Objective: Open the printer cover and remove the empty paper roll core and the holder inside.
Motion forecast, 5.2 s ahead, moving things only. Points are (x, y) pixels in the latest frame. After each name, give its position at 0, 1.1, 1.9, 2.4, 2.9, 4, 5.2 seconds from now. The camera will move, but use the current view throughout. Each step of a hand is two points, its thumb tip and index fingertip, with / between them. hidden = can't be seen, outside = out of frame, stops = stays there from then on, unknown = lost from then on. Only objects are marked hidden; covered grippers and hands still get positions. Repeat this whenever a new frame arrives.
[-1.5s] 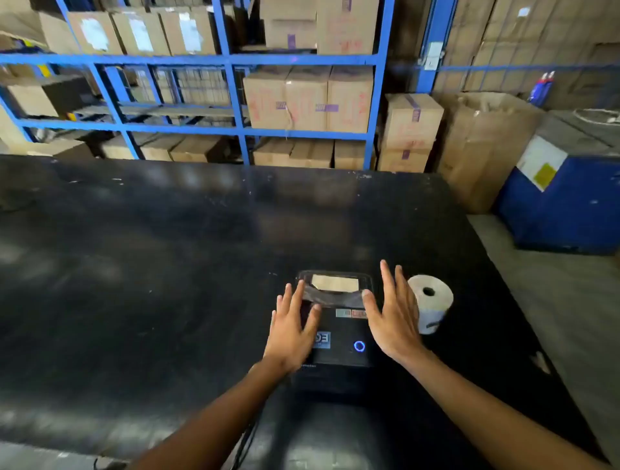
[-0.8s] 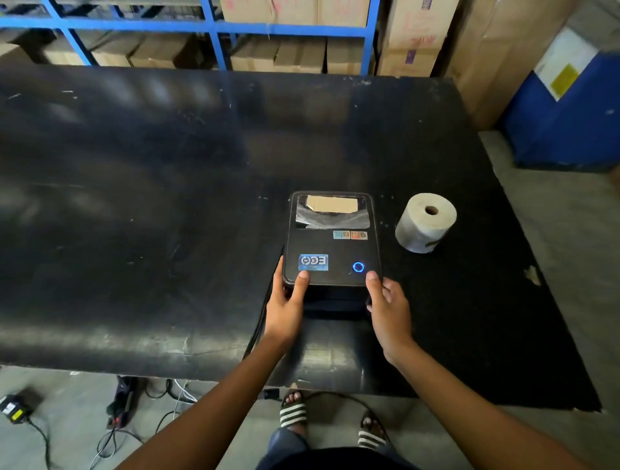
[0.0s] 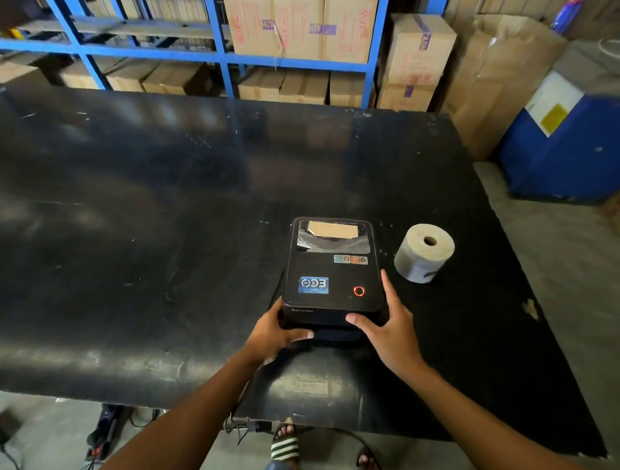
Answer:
black printer cover: (331, 266) (336, 186) stops
brown cardboard core: hidden (332, 258) (362, 239) (462, 278) (476, 305) (425, 323) (427, 328)
black holder spindle: hidden (332, 258) (363, 238) (459, 276) (481, 306) (491, 312) (483, 329)
black holder end plate: hidden (304, 257) (330, 240) (409, 282) hidden hidden (398, 326)
black holder end plate: hidden (359, 258) (391, 237) (487, 287) (504, 318) (508, 330) (491, 328)
left hand: (312, 341)/(302, 305) (268, 297)/(279, 274) (332, 244)/(332, 232) (418, 289)/(399, 278) (411, 321)/(391, 306) (435, 312)/(415, 306) (474, 317)/(458, 297)
right hand: (345, 316)/(381, 269) (377, 254)/(370, 242) (396, 237)/(389, 236) (490, 290)/(482, 283) (505, 319)/(501, 312) (509, 330)/(508, 323) (493, 325)/(502, 321)

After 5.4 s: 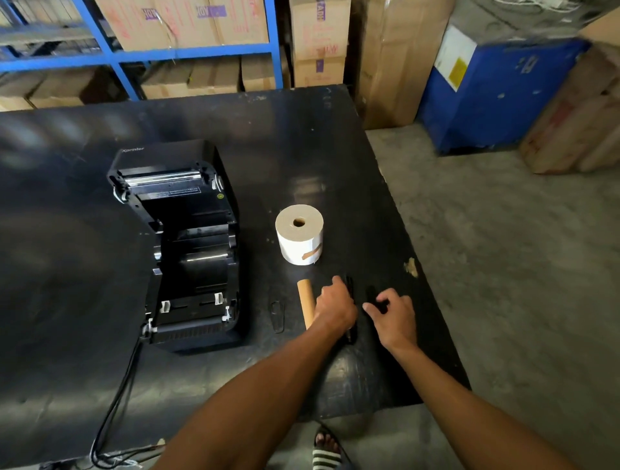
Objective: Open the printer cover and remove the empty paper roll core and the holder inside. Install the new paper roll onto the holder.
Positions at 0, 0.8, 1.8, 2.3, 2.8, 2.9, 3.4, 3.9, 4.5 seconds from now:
white paper roll: (299, 235) (304, 229) (294, 253) (295, 268) (295, 284) (287, 286) (269, 297) (278, 312) (260, 308)
black holder spindle: (350, 308) (344, 311) (344, 311) (344, 311) (344, 311) (344, 311) (344, 311) (343, 311) (337, 277)
brown tape strip: (312, 253) hidden (296, 256) (299, 270) (306, 301) (302, 306) (327, 377) stops
left hand: (350, 302)/(340, 290) (327, 231)/(304, 198) (272, 234)/(278, 224) (282, 267)/(275, 243) (288, 288)/(270, 256) (281, 290)/(264, 259) (260, 305)/(244, 279) (264, 318)/(248, 291) (237, 310)/(252, 303)
right hand: (364, 304)/(375, 302) (344, 250)/(335, 238) (311, 221)/(302, 216) (306, 243)/(297, 222) (309, 285)/(309, 283) (310, 294)/(311, 295) (327, 360)/(329, 361) (329, 344)/(331, 336) (358, 288)/(347, 275)

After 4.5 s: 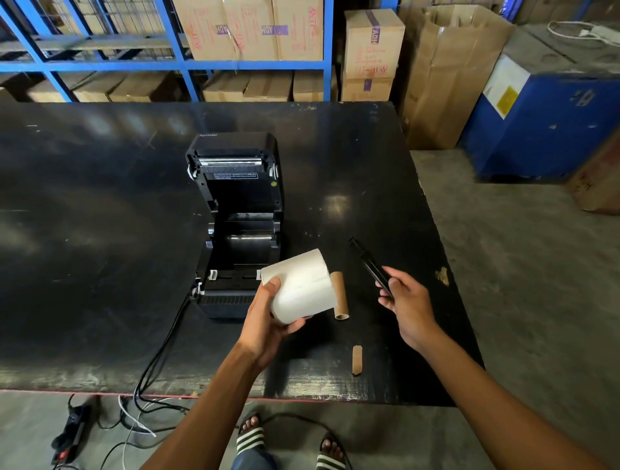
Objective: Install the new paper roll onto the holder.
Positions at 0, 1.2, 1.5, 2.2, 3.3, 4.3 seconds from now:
white paper roll: (298, 286) (306, 292) (308, 288) (310, 285) (313, 286) (393, 259)
black holder spindle: (373, 267) (344, 285) (346, 282) (348, 277) hidden (381, 249)
black holder end plate: hidden hidden hidden (359, 269) (350, 287) hidden
left hand: (282, 280)/(291, 280) (287, 285)/(302, 285) (291, 280)/(302, 281) (293, 278)/(304, 279) (293, 277)/(307, 280) (322, 285)/(309, 269)
right hand: (391, 282)/(381, 269) (379, 283)/(379, 275) (383, 321)/(397, 308) (367, 273)/(363, 268) (348, 282)/(346, 264) (427, 261)/(409, 260)

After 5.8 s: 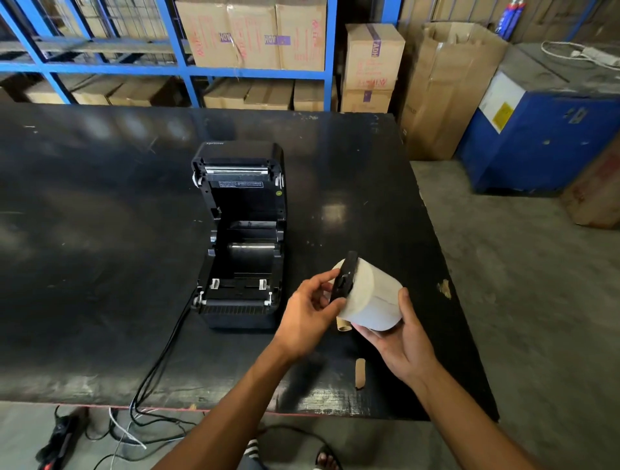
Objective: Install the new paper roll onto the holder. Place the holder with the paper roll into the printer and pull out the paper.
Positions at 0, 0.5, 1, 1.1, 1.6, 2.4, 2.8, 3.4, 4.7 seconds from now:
white paper roll: (370, 295) (349, 284) (279, 251) (270, 246) (259, 248) (263, 254) (259, 252) (261, 255) (262, 256)
black holder spindle: (343, 283) (317, 276) hidden hidden hidden hidden hidden hidden hidden
black holder end plate: (344, 278) (318, 269) hidden hidden hidden hidden hidden hidden hidden
left hand: (340, 299)/(337, 268) (315, 292)/(314, 267) (244, 234)/(243, 244) (232, 229)/(232, 237) (219, 249)/(212, 232) (223, 249)/(216, 238) (221, 250)/(211, 255) (222, 267)/(219, 273) (227, 273)/(218, 273)
right hand: (396, 290)/(378, 289) (370, 277)/(361, 277) (274, 231)/(289, 225) (261, 228)/(273, 219) (251, 251)/(265, 235) (254, 251)/(270, 238) (257, 257)/(264, 251) (258, 270)/(259, 274) (261, 273)/(265, 275)

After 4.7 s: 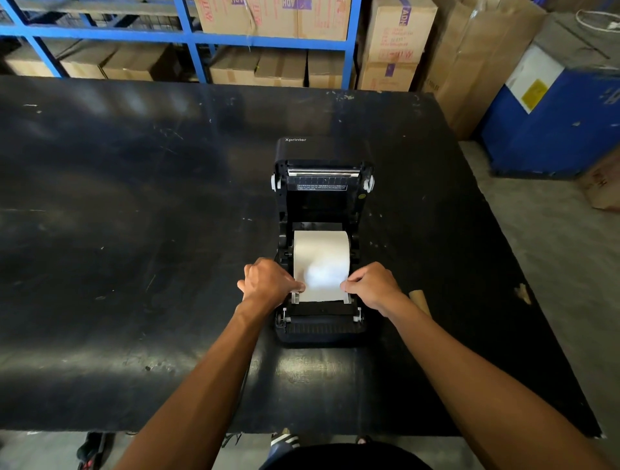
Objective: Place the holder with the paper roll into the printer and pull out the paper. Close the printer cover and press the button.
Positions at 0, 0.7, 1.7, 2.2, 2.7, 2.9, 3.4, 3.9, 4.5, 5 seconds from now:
black printer cover: (323, 177) (323, 177) (323, 177) (323, 177) (323, 177) (323, 177) (323, 177) (320, 184) (323, 261) (323, 267)
left hand: (305, 285)/(294, 285) (303, 286)/(293, 285) (304, 314)/(301, 308) (307, 350)/(303, 349) (308, 370)/(309, 366) (305, 357)/(307, 346) (276, 298)/(276, 283) (275, 300)/(274, 283) (251, 280)/(297, 282) (279, 292)/(299, 294)
right hand: (341, 285)/(343, 286) (340, 283)/(349, 285) (343, 307)/(348, 310) (343, 350)/(344, 352) (339, 373)/(341, 374) (338, 376)/(342, 375) (372, 167)/(383, 158) (365, 162)/(368, 167) (369, 286)/(376, 259) (358, 302)/(374, 271)

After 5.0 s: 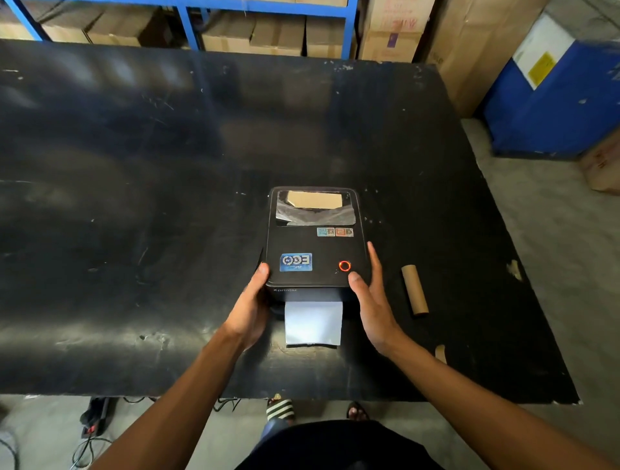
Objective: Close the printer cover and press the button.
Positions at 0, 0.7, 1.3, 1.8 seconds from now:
left hand: (271, 264)/(292, 267) (267, 272)/(276, 267) (272, 253)/(289, 259) (272, 254)/(289, 260)
right hand: (349, 274)/(367, 244) (347, 278)/(353, 253) (360, 253)/(355, 245) (360, 254)/(354, 245)

